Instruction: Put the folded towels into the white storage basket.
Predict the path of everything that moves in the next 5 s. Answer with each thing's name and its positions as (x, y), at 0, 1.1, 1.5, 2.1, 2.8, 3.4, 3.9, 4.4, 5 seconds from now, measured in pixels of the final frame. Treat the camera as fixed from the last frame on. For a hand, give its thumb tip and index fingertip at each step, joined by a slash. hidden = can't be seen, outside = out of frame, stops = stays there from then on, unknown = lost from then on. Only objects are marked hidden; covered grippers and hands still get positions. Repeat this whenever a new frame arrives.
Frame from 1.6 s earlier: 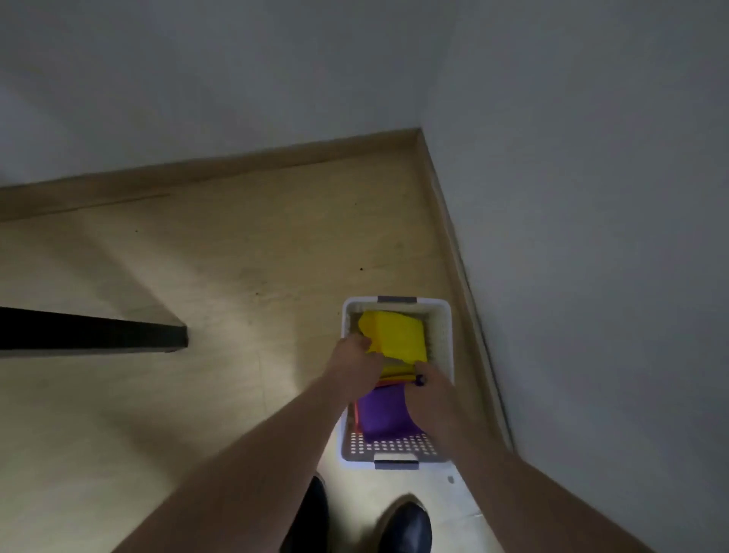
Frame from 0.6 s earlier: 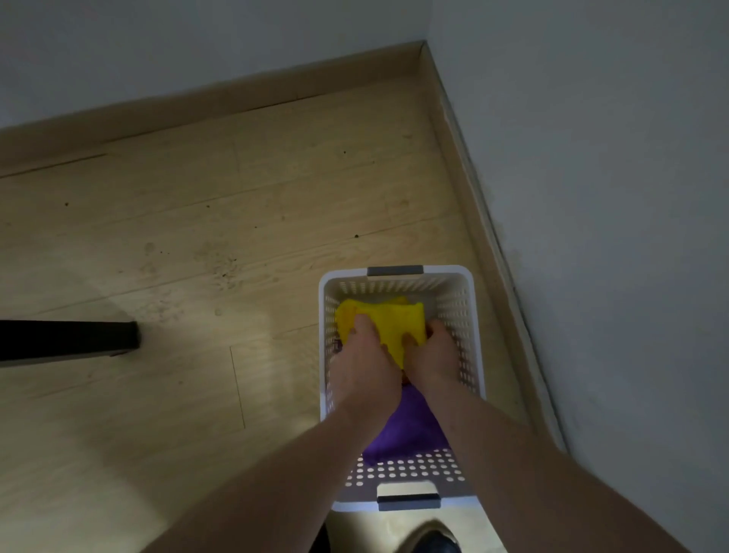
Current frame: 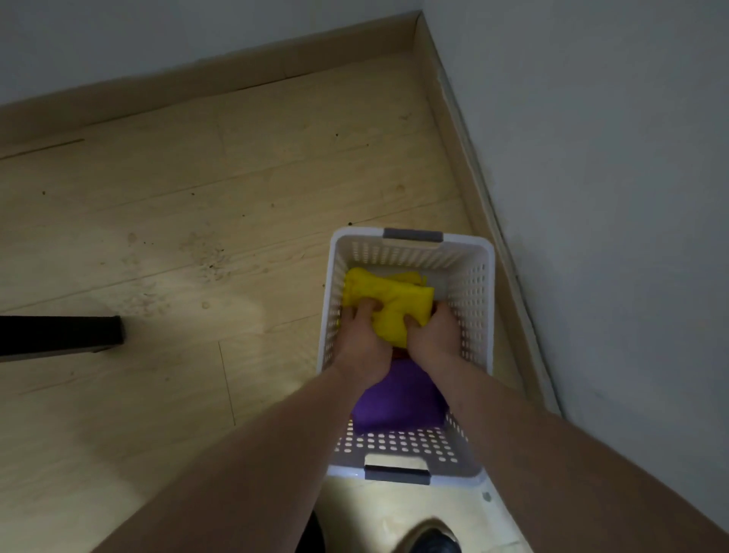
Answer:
left hand: (379, 334)/(378, 310) outside/(314, 514) unknown
right hand: (410, 317)/(423, 308) outside/(474, 446) unknown

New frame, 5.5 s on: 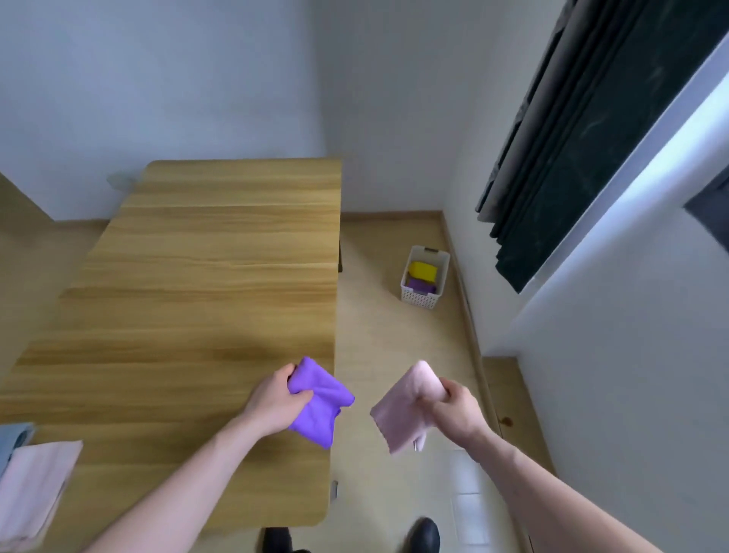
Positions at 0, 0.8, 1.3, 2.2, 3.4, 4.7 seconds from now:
purple folded towel: (319, 401) (390, 310) (383, 230) (407, 208) (404, 258) (428, 256)
plain pink folded towel: (408, 407) (472, 309) (451, 236) (443, 221) (422, 285) (425, 285)
left hand: (305, 392)/(302, 389) (383, 298)/(377, 299) (375, 219)/(373, 218) (403, 198)/(401, 198) (403, 251)/(402, 250) (423, 249)/(422, 251)
right hand: (425, 405)/(423, 400) (486, 297)/(488, 301) (466, 233)/(468, 238) (451, 219)/(453, 223) (432, 282)/(437, 287) (436, 245)/(433, 252)

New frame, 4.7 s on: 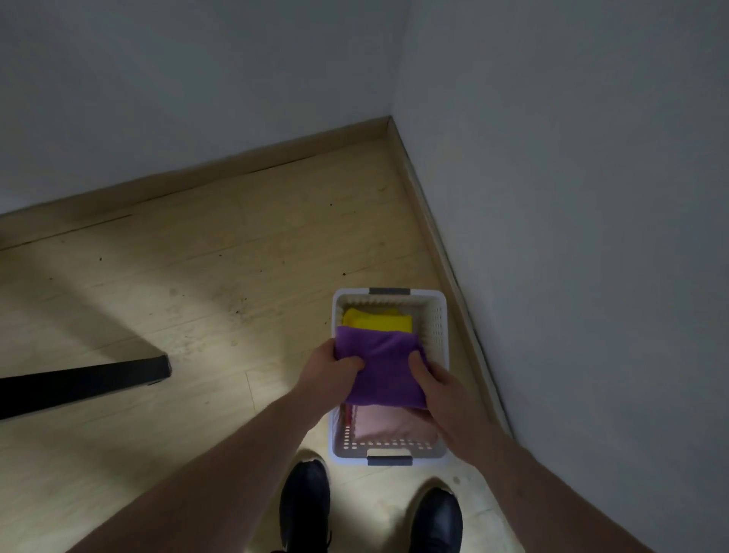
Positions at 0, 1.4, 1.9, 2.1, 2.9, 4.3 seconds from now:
purple folded towel: (383, 366) (389, 328) stops
left hand: (363, 363)/(361, 352) (349, 390)/(362, 359) outside/(275, 448) unknown
right hand: (405, 355)/(399, 360) (401, 380)/(398, 345) (418, 524)/(401, 419) unknown

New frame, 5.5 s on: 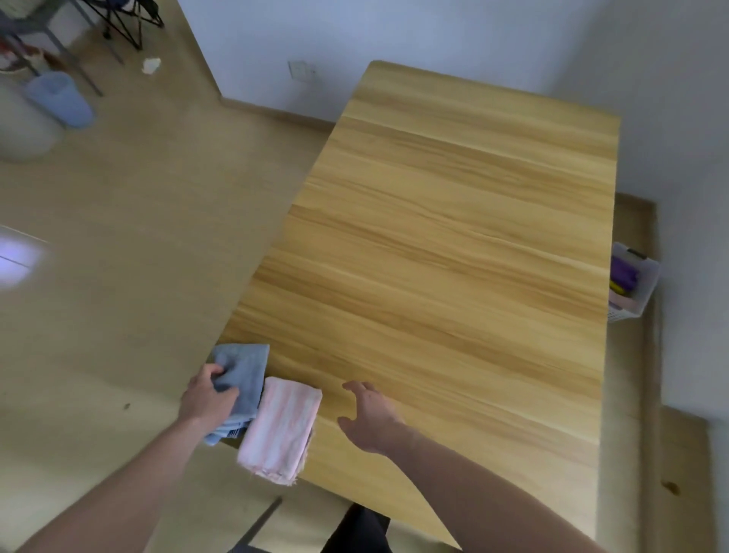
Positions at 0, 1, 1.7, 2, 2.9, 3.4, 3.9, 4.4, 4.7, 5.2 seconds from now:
light blue folded towel: (237, 388) (355, 438) outside outside outside outside outside (725, 176) (674, 218) (664, 238)
pink and white striped towel: (280, 430) (427, 460) outside outside outside outside outside (683, 258) (636, 278) (609, 294)
left hand: (232, 390)/(224, 374) (353, 438)/(336, 406) (649, 519)/(592, 454) outside/(704, 482) outside outside outside (681, 200)/(674, 198) (634, 231)/(638, 226) (629, 246)/(633, 243)
right hand: (342, 416)/(346, 381) (459, 452)/(463, 442) outside outside outside outside outside (699, 263)/(698, 264) (648, 280)/(646, 281) (621, 297)/(626, 304)

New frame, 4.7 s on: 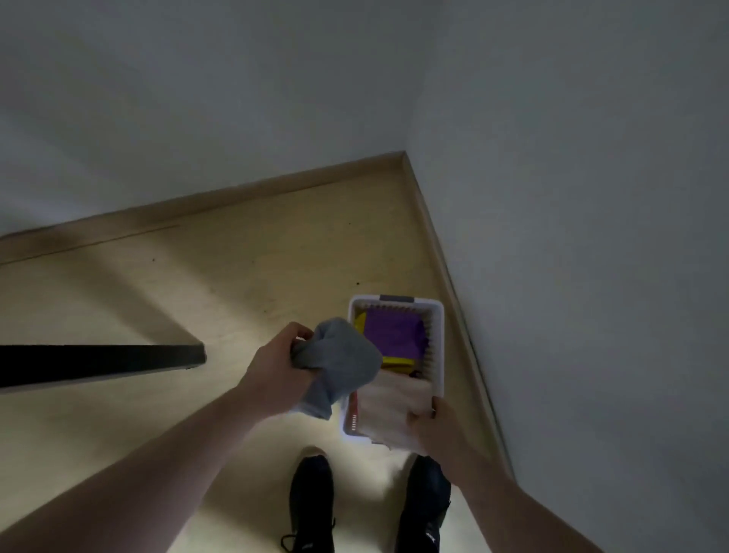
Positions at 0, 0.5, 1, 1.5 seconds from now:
light blue folded towel: (336, 365) (379, 342) (410, 339) (400, 331)
pink and white striped towel: (393, 409) (388, 402) (390, 393) (390, 393)
left hand: (310, 372)/(313, 350) (356, 338)/(366, 315) (398, 324)/(415, 313) (368, 359)/(388, 330)
right hand: (411, 414)/(413, 403) (402, 415)/(422, 402) (417, 358)/(426, 350) (410, 364)/(412, 338)

